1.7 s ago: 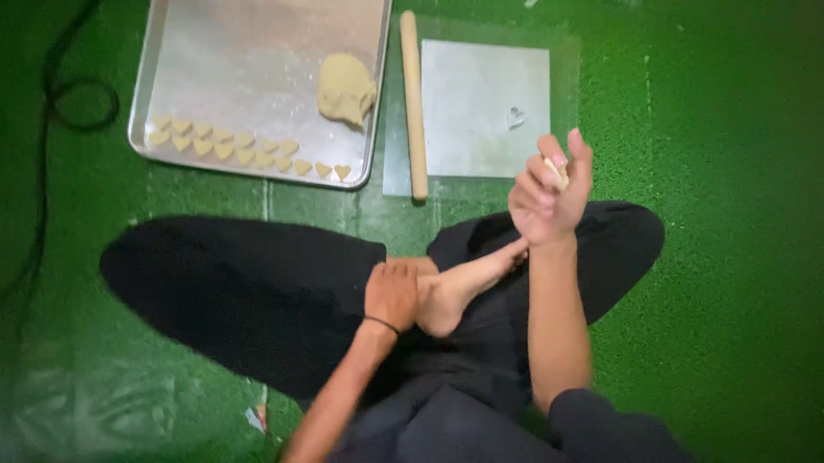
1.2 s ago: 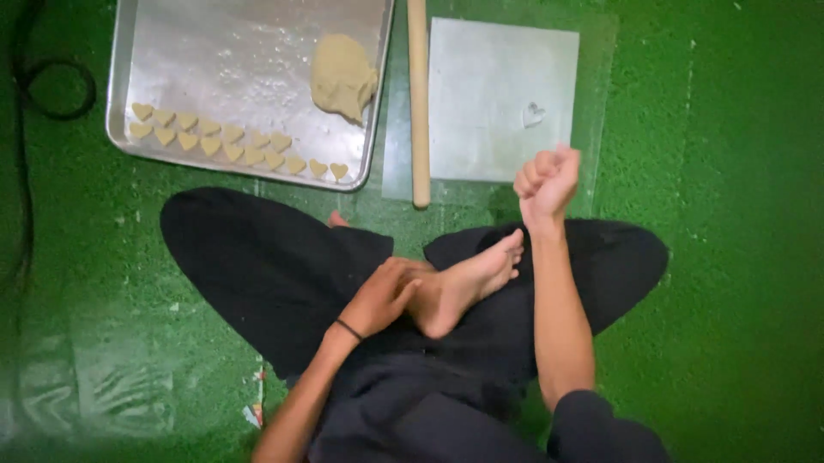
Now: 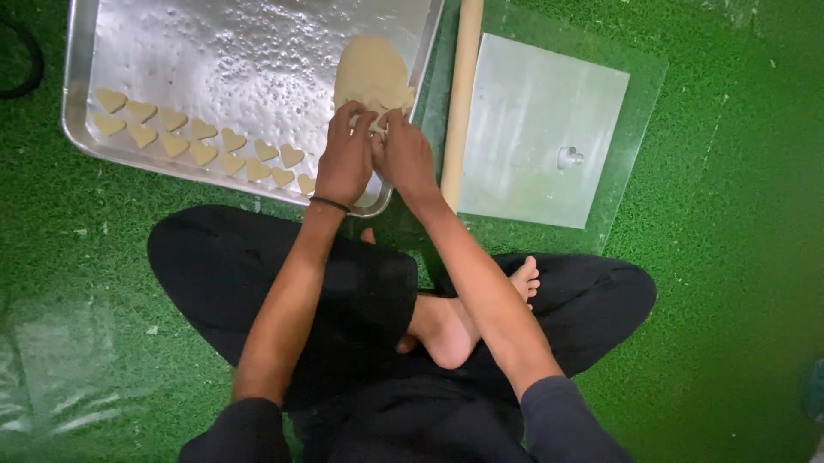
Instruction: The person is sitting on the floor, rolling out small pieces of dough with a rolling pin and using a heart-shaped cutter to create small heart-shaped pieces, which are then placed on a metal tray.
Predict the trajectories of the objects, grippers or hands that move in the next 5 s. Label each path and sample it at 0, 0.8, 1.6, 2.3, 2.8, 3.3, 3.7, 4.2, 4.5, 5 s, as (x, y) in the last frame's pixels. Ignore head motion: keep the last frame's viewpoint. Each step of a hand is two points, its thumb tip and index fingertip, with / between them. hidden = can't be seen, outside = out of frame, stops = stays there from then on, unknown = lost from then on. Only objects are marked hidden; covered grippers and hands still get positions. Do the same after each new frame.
large lump of dough: (372, 78) (373, 90) (364, 93) (291, 96) (529, 49) (536, 70) stops
small piece of dough: hidden (420, 196) (505, 229) (524, 261) (537, 228) (553, 242) (565, 254) (499, 261) (460, 264) (414, 228)
left hand: (367, 138)/(374, 117) (356, 132)/(372, 114) (368, 101)/(346, 68) (285, 101)/(290, 87) (541, 56)/(534, 3) (501, 135)/(556, 30) (505, 62)/(566, 38) (527, 262)/(554, 230) (462, 265)/(475, 241) (415, 231)/(422, 213)
right hand: (376, 136)/(385, 128) (429, 184)/(418, 188) (519, 215)/(512, 213) (532, 235)/(522, 254) (532, 231)/(531, 204) (580, 231)/(571, 255) (582, 236)/(566, 247) (535, 224)/(525, 198) (466, 253)/(463, 222) (448, 252)/(449, 235)

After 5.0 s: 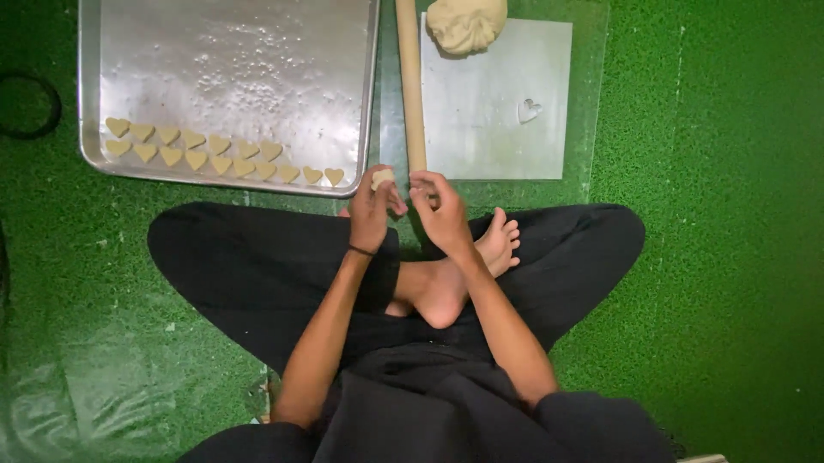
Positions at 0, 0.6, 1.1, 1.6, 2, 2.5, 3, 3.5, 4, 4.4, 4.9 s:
small piece of dough: (382, 179) (371, 181) (373, 170) (388, 168) (396, 177) (368, 165) (380, 161) (392, 164) (394, 172) (407, 175) (397, 186)
heart-shaped metal cutter: (529, 111) (511, 105) outside outside stops
left hand: (384, 181)/(388, 164) (380, 172)/(386, 191) (365, 168)/(385, 167) (395, 167)/(397, 153) (400, 180)/(405, 153) (368, 170)/(368, 144) (379, 170)/(377, 151) (387, 173)/(386, 152) (392, 180)/(392, 163) (397, 184)/(400, 160) (396, 183)/(390, 182)
right hand: (413, 190)/(413, 177) (501, 112)/(510, 88) outside (396, 162)/(391, 153) (406, 170)/(403, 167) (433, 36)/(431, 21) (449, 51)/(448, 41) (398, 175)/(412, 153) (402, 182)/(419, 159) (413, 180)/(419, 173) (403, 191)/(401, 174)

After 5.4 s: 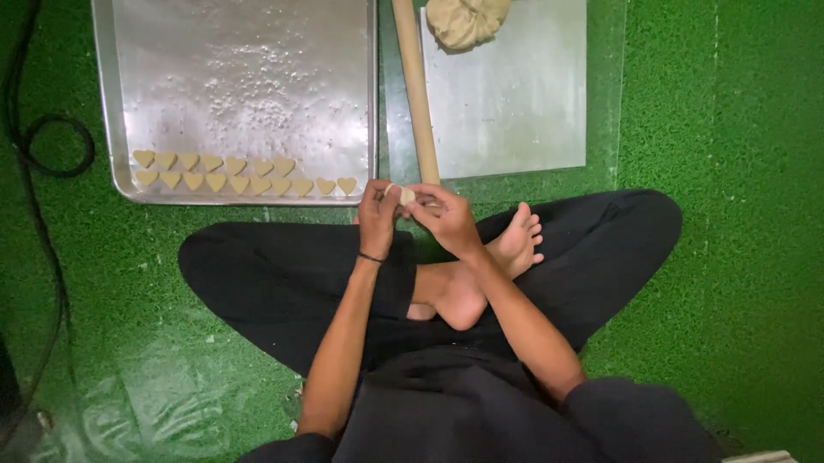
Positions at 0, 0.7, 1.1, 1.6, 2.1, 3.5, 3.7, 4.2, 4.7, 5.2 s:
small piece of dough: (404, 195) (414, 191) (411, 186) (414, 185) (410, 185) (543, 156) (546, 152) (557, 153) (546, 157) (483, 165)
left hand: (393, 187)/(397, 190) (398, 190)/(401, 184) (413, 196)/(406, 178) (417, 196)/(412, 178) (412, 196)/(406, 175) (490, 318)/(489, 315) (480, 332)/(476, 322) (481, 349)/(449, 338) (481, 342)/(453, 323) (476, 336)/(459, 340)
right hand: (407, 205)/(407, 186) (417, 195)/(418, 178) (415, 189)/(416, 179) (416, 190)/(417, 173) (413, 186)/(415, 174) (551, 162)/(546, 152) (557, 163)/(553, 155) (569, 163)/(562, 155) (560, 162)/(551, 153) (498, 174)/(494, 162)

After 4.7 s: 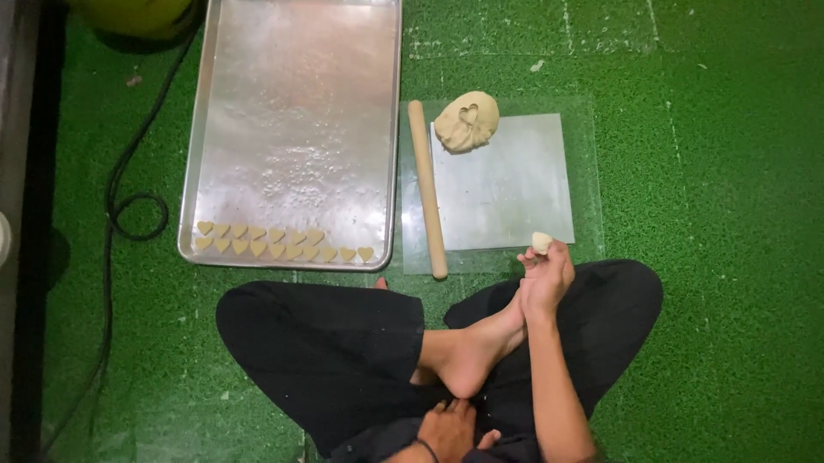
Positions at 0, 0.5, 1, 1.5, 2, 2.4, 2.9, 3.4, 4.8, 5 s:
small piece of dough: (541, 242) (487, 249) (445, 277) (456, 280) (452, 284) (440, 270) (430, 270) (433, 263) (423, 276) (432, 275)
left hand: (495, 431)/(467, 410) (483, 413)/(468, 419) (445, 282)/(445, 268) (447, 279)/(450, 272) (448, 269)/(440, 252) (440, 276)/(438, 258) (432, 275)/(430, 260) (431, 266)/(433, 256) (424, 274)/(422, 263) (429, 280)/(431, 263)
right hand: (554, 246)/(545, 238) (501, 256)/(497, 246) (454, 272)/(448, 271) (476, 270)/(460, 271) (463, 280)/(468, 283) (448, 265)/(447, 259) (443, 266)/(438, 261) (444, 268)/(442, 259) (429, 283)/(436, 282) (441, 278)/(446, 255)

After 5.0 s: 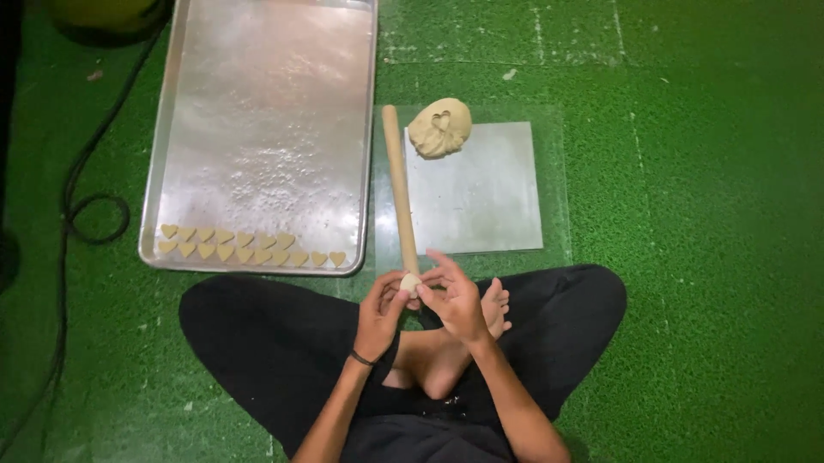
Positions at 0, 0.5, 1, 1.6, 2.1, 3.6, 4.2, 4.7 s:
right hand: (419, 287)/(424, 265) (418, 296)/(418, 284) (416, 295)/(416, 289) (419, 290)/(420, 279) (417, 288)/(416, 279) (421, 286)/(423, 261) (426, 284)/(422, 274) (420, 279)/(421, 270)

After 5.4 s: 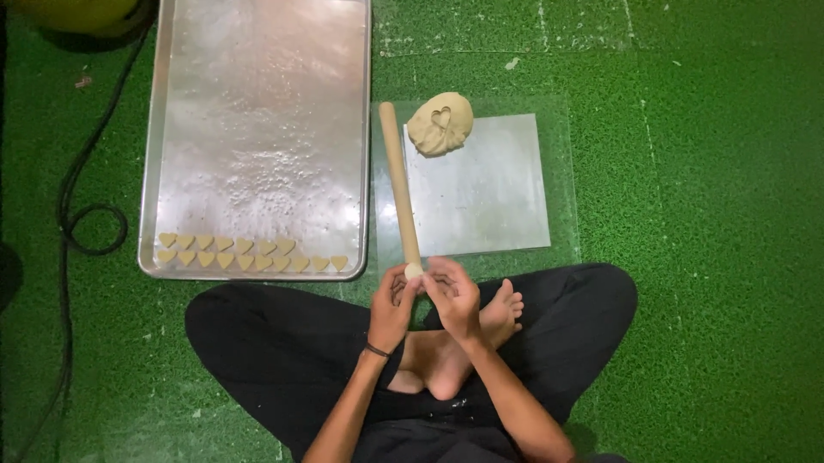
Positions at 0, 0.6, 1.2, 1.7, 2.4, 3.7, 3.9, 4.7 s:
small piece of dough: (413, 271) (414, 274) (417, 276) (413, 278) (415, 278) (406, 284) (402, 287) (379, 285)
left hand: (415, 279)/(416, 265) (414, 279)/(414, 264) (418, 283)/(418, 272) (418, 281)/(417, 268) (411, 283)/(418, 255) (409, 289)/(409, 262) (404, 288)/(412, 273) (367, 279)/(384, 274)
right hand: (426, 277)/(425, 267) (422, 281)/(423, 273) (430, 279)/(427, 276) (423, 286)/(421, 275) (423, 278)/(422, 270) (413, 290)/(416, 276) (407, 297)/(410, 281) (439, 193)/(444, 187)

